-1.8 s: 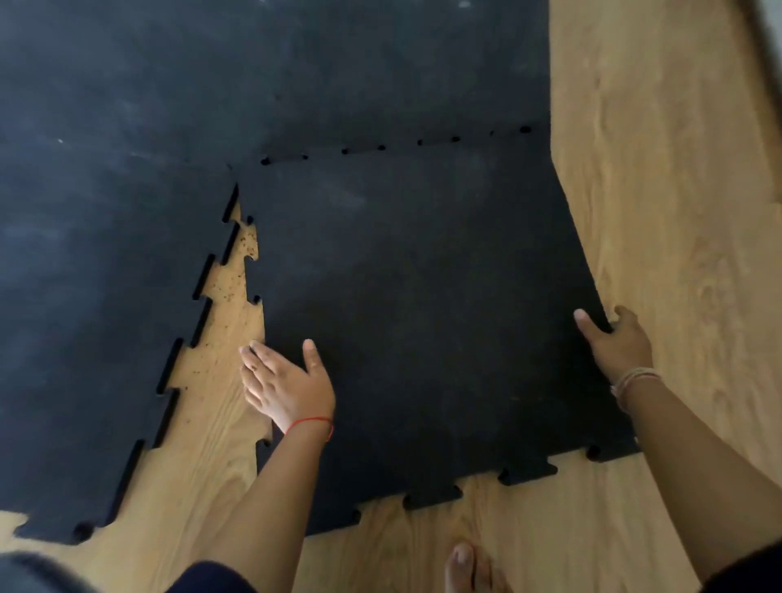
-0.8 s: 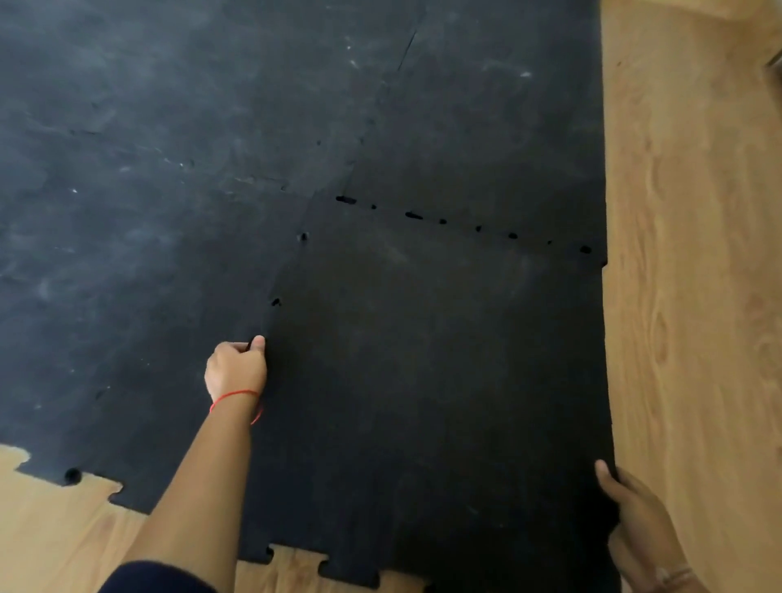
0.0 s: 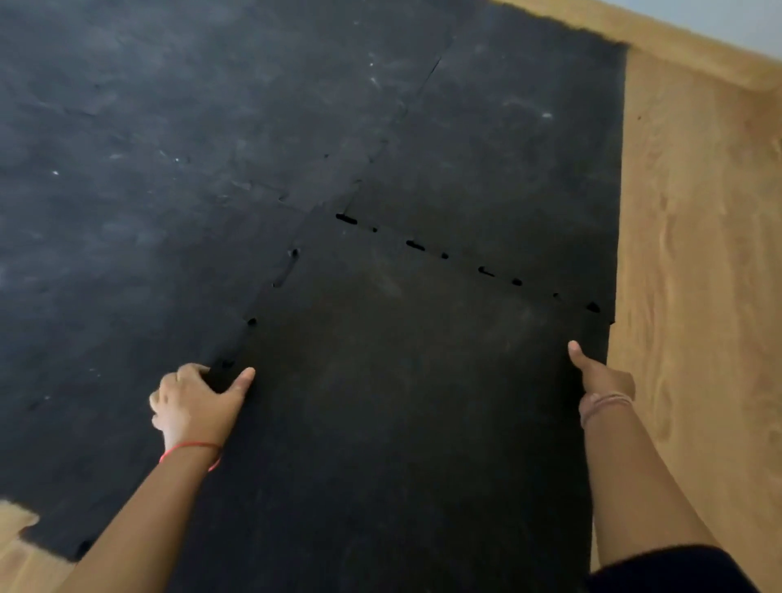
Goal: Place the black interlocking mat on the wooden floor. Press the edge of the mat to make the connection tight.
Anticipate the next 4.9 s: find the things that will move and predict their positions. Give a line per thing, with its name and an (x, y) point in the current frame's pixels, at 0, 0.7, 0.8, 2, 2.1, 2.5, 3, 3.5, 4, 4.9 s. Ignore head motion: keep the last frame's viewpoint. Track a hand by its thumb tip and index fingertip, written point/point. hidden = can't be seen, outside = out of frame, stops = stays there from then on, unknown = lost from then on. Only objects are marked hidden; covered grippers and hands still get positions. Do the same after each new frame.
black interlocking mat: (413, 428) (377, 442) (376, 426) (359, 447) (357, 451) (339, 437) stops
left hand: (248, 373)/(203, 375) (164, 505)/(94, 556) (170, 505)/(113, 548) (170, 540)/(131, 517) (167, 539)/(129, 512) (143, 536)/(108, 498) (192, 544)/(160, 493) (184, 537)/(174, 494) (214, 513)/(196, 463) (261, 410)/(241, 389)
right hand: (571, 341)/(597, 375) (334, 251)/(379, 221) (324, 235)/(377, 219) (190, 452)/(212, 398) (196, 456)/(207, 386) (209, 453)/(221, 379) (208, 493)/(214, 408) (230, 551)/(178, 479) (254, 483)/(208, 405) (284, 367)/(273, 309)

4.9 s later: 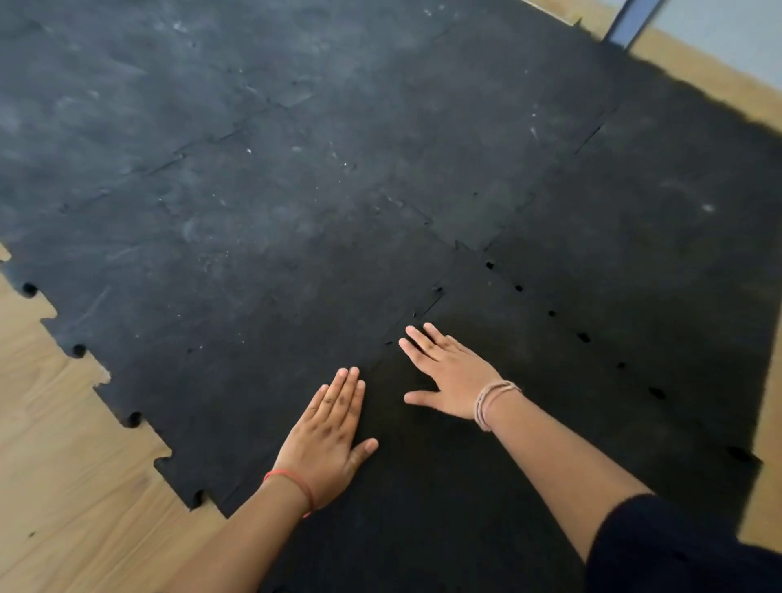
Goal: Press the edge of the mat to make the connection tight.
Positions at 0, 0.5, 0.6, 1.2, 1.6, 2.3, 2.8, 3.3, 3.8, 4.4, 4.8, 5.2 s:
left hand: (372, 426)/(349, 394) (426, 362)/(406, 340) (426, 360)/(407, 337) (442, 376)/(422, 346) (441, 375)/(421, 340) (447, 365)/(421, 342) (490, 287)/(488, 253) (476, 295)/(477, 262) (493, 309)/(476, 263) (544, 360)/(548, 314) (609, 418)/(611, 362) (612, 409)/(601, 362)
right hand: (401, 391)/(401, 331) (423, 357)/(442, 295) (429, 352)/(441, 293) (470, 282)/(511, 284) (470, 284)/(493, 269) (453, 306)/(476, 268) (482, 317)/(512, 305) (492, 333)/(545, 294) (493, 343)/(549, 301) (528, 384)/(586, 340) (592, 437)/(668, 400) (607, 436)/(655, 395)

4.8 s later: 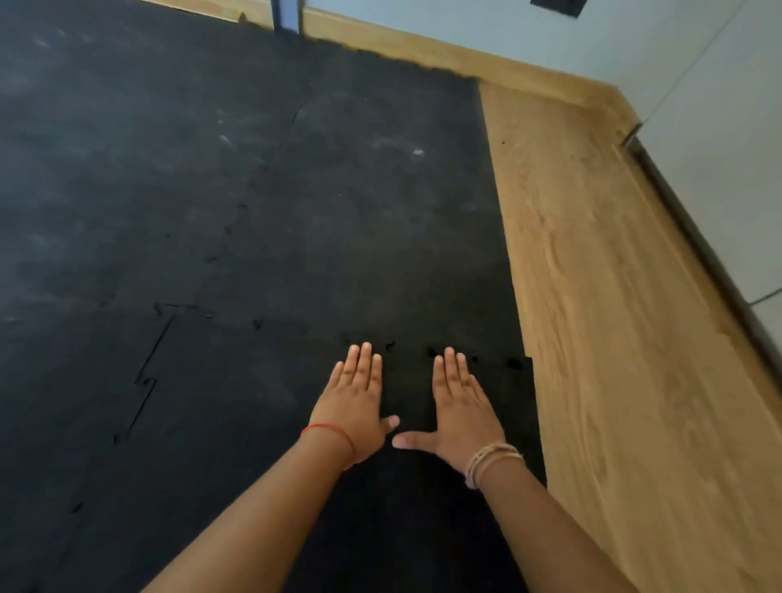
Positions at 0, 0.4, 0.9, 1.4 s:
left hand: (397, 407)/(378, 346) (398, 394)/(375, 348) (457, 405)/(437, 357) (370, 370)/(359, 334)
right hand: (389, 438)/(440, 352) (402, 428)/(433, 350) (460, 445)/(510, 357) (382, 442)/(430, 349)

